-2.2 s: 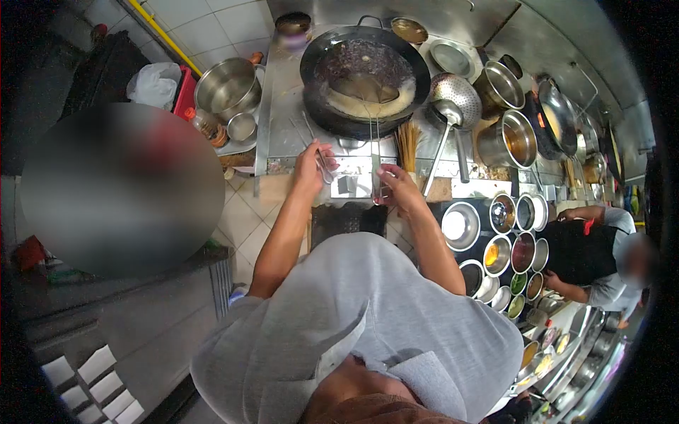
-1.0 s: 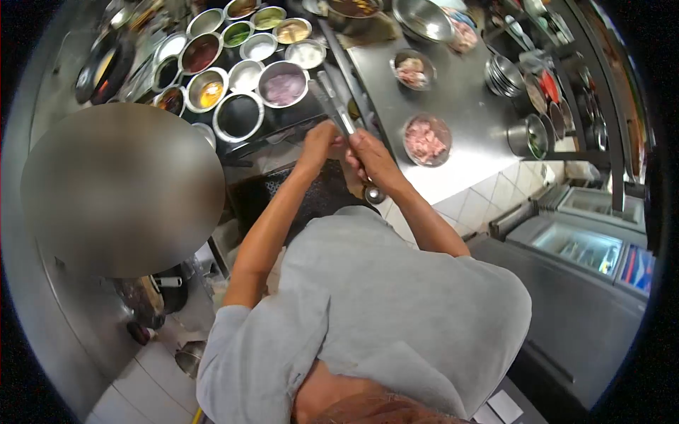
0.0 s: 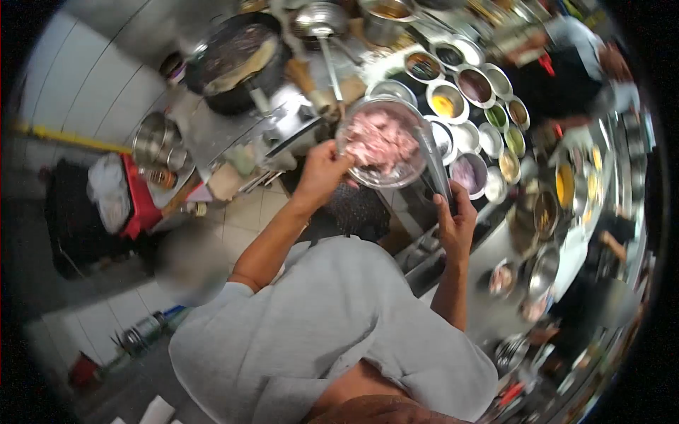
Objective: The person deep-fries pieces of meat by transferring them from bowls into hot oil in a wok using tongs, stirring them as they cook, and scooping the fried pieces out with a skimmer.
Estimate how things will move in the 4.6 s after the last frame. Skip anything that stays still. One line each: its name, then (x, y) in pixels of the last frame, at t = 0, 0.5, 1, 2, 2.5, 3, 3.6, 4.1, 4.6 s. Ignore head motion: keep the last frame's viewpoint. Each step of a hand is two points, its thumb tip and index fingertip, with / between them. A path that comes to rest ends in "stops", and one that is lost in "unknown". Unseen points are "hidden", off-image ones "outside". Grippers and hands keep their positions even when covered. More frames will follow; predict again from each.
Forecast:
metal tongs: (435, 167) (227, 110) (211, 77) (213, 54) (219, 83) (218, 81) (253, 20) (228, 82) (216, 51)
large steel bowl: (382, 142) (160, 119) (165, 102) (183, 97) (179, 101) (184, 87) (188, 87) (182, 87) (188, 86)
left hand: (355, 157)/(358, 152) (201, 132)/(205, 130) (199, 124)/(203, 122) (209, 130)/(209, 130) (205, 128)/(207, 127) (208, 117)/(209, 117) (209, 121)/(211, 122) (207, 117)/(210, 116) (212, 115)/(213, 115)
right hand: (438, 194)/(445, 182) (254, 107)/(243, 97) (227, 68)/(225, 65) (221, 46)/(223, 44) (231, 71)/(228, 67) (236, 67)/(235, 65) (261, 16)/(265, 14) (244, 76)/(240, 72) (233, 38)/(232, 36)

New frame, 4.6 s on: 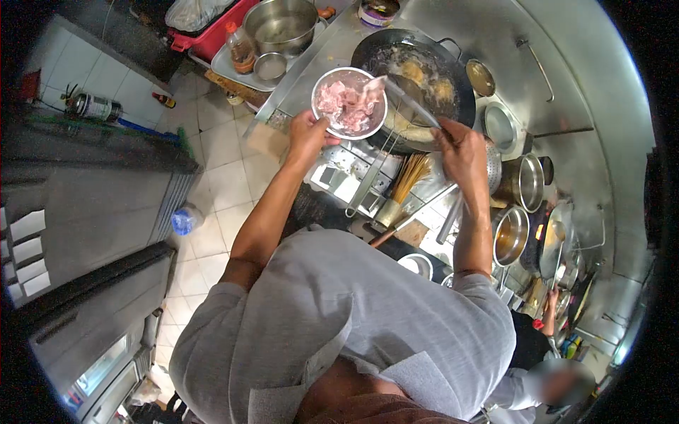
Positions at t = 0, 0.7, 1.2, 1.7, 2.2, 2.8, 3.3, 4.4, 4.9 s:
metal tongs: (414, 106) (456, 62) (385, 103) (421, 79) (420, 50) (377, 107) (453, 110) (369, 115) (406, 76)
large steel bowl: (349, 104) (344, 102) (341, 97) (340, 100) (326, 101) (343, 102) (344, 105) (342, 101) (334, 97)
piece of raw meat: hidden hidden hidden (387, 67) (409, 58) hidden hidden hidden hidden
left hand: (328, 118)/(330, 117) (324, 117)/(325, 116) (320, 115)/(321, 114) (321, 117)/(322, 115) (309, 120)/(312, 120) (320, 119)/(323, 119) (323, 122)/(325, 120) (322, 120)/(324, 119) (317, 114)/(318, 114)
right hand: (437, 131)/(439, 122) (457, 75)/(466, 79) (407, 121)/(412, 116) (440, 97)/(441, 94) (425, 62)/(432, 64) (394, 122)/(399, 118) (471, 121)/(476, 124) (385, 131)/(395, 131) (423, 90)/(425, 89)

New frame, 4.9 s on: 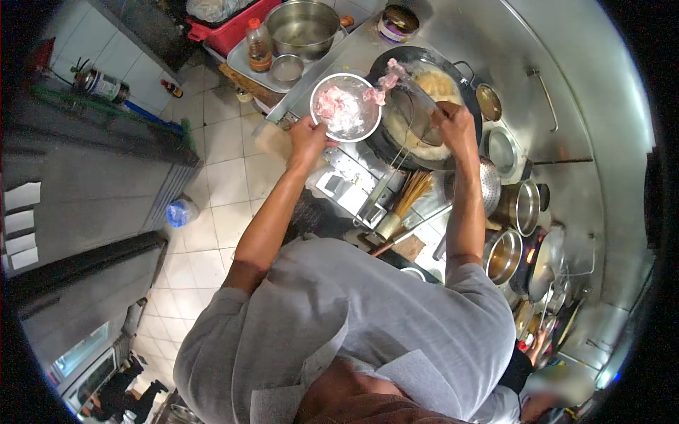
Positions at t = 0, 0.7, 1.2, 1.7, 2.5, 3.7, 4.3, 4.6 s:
metal tongs: (419, 94) (431, 69) (392, 108) (459, 115) (382, 120) (487, 106) (405, 118) (448, 116)
large steel bowl: (345, 107) (356, 87) (365, 93) (369, 105) (371, 101) (375, 107) (387, 113) (385, 113)
piece of raw meat: (386, 81) (405, 71) hidden hidden hidden hidden hidden hidden
piece of raw meat: hidden hidden hidden hidden hidden (365, 100) (374, 102) (411, 93)
left hand: (326, 122)/(327, 123) (337, 101)/(342, 98) (344, 106)/(346, 105) (347, 116)/(348, 117) (348, 113)/(349, 113) (352, 118)/(353, 117) (362, 122)/(365, 124) (361, 121)/(362, 122)
right hand: (434, 110)/(435, 109) (433, 81)/(442, 82) (405, 127)/(412, 127) (466, 127)/(471, 129) (394, 140)/(399, 138) (486, 119)/(488, 125) (416, 135)/(419, 134) (459, 141)/(457, 143)

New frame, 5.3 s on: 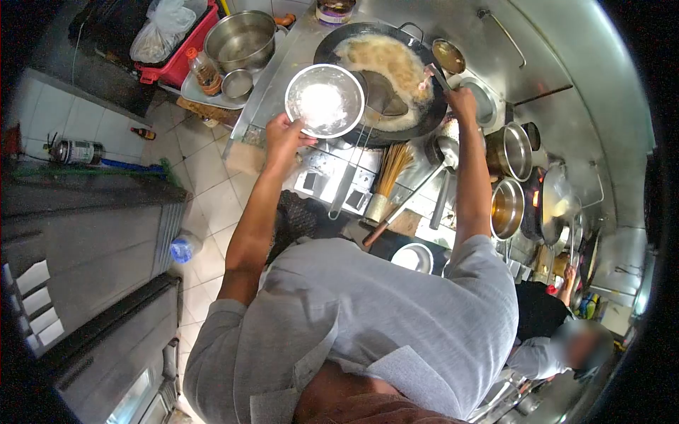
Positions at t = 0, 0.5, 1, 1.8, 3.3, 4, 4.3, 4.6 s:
metal tongs: (441, 81) (451, 109) (384, 279) (319, 416) hidden hidden hidden hidden
large steel bowl: (325, 101) (277, 120) (274, 178) (345, 389) hidden hidden hidden hidden
wire mesh skimmer: (380, 94) (380, 94) (380, 94) (380, 94) (380, 94) (370, 96) (388, 83) (439, 66)
left hand: (304, 120)/(304, 118) (258, 140)/(258, 142) (248, 183)/(247, 175) (341, 379)/(344, 375) (238, 219)/(239, 220) (227, 237)/(225, 238) (238, 235)/(236, 238) (243, 241)/(240, 243)
right hand: (447, 91)/(454, 95) (447, 129)/(445, 135) (385, 289)/(375, 277) (312, 416)/(315, 418) (341, 291)/(362, 284) (375, 199)/(379, 180) (424, 210)/(432, 184) (459, 175)/(464, 161)

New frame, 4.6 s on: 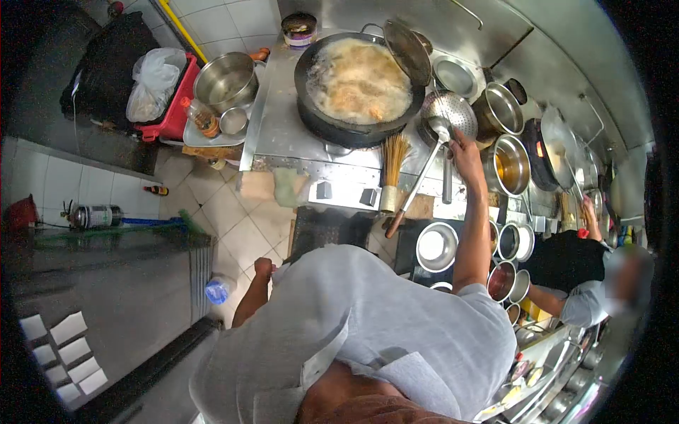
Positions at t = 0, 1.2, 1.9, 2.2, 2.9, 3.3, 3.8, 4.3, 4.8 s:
wire mesh skimmer: (407, 53) (382, 67) (392, 63) (380, 53) (376, 33) (361, 66) (365, 46) (340, 59) (349, 63)
left hand: (272, 265)/(269, 268) (275, 281)/(273, 283) (273, 269)/(272, 272) (273, 270)/(271, 271) (272, 273)/(271, 273) (272, 269)/(270, 270) (271, 271)/(268, 268) (268, 274)/(265, 273) (269, 269)/(266, 268)
right hand: (453, 143)/(454, 129) (429, 136)/(425, 130) (445, 142)/(440, 137) (435, 139)/(435, 125) (410, 135)/(416, 120) (409, 158)/(414, 144) (410, 166)/(417, 150) (406, 170)/(410, 152) (394, 140)/(393, 124)

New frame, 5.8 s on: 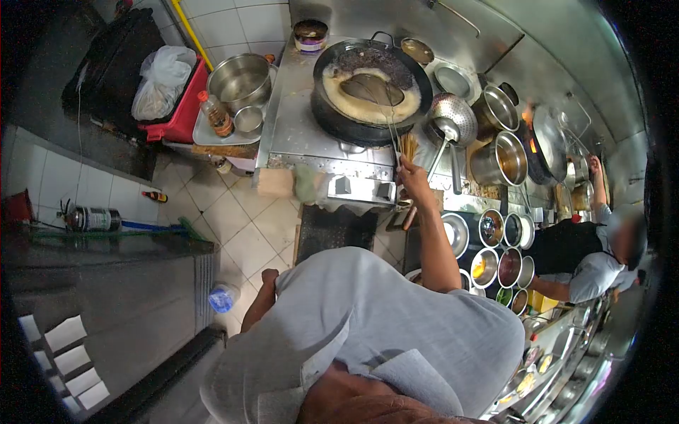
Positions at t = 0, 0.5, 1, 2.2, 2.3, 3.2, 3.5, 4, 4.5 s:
metal tongs: hidden hidden hidden (326, 417) (321, 421) (376, 245) (336, 168) (338, 130) (354, 79)
small steel bowl: hidden hidden hidden outside outside (312, 205) (310, 156) (321, 135) (324, 115)
left hand: (279, 274)/(277, 274) (273, 266)/(269, 268) (274, 137)/(275, 134) (374, 417)/(371, 413) (374, 417)/(372, 414) (295, 214)/(291, 218) (296, 171)/(293, 178) (309, 152)/(308, 155) (316, 129)/(317, 130)
right hand: (400, 169)/(400, 157) (399, 174)/(409, 163) (414, 220)/(422, 215) (320, 413)/(314, 412) (317, 416)/(312, 415) (380, 266)/(391, 260) (350, 184)/(358, 177) (359, 137)/(355, 133) (373, 87)/(376, 82)

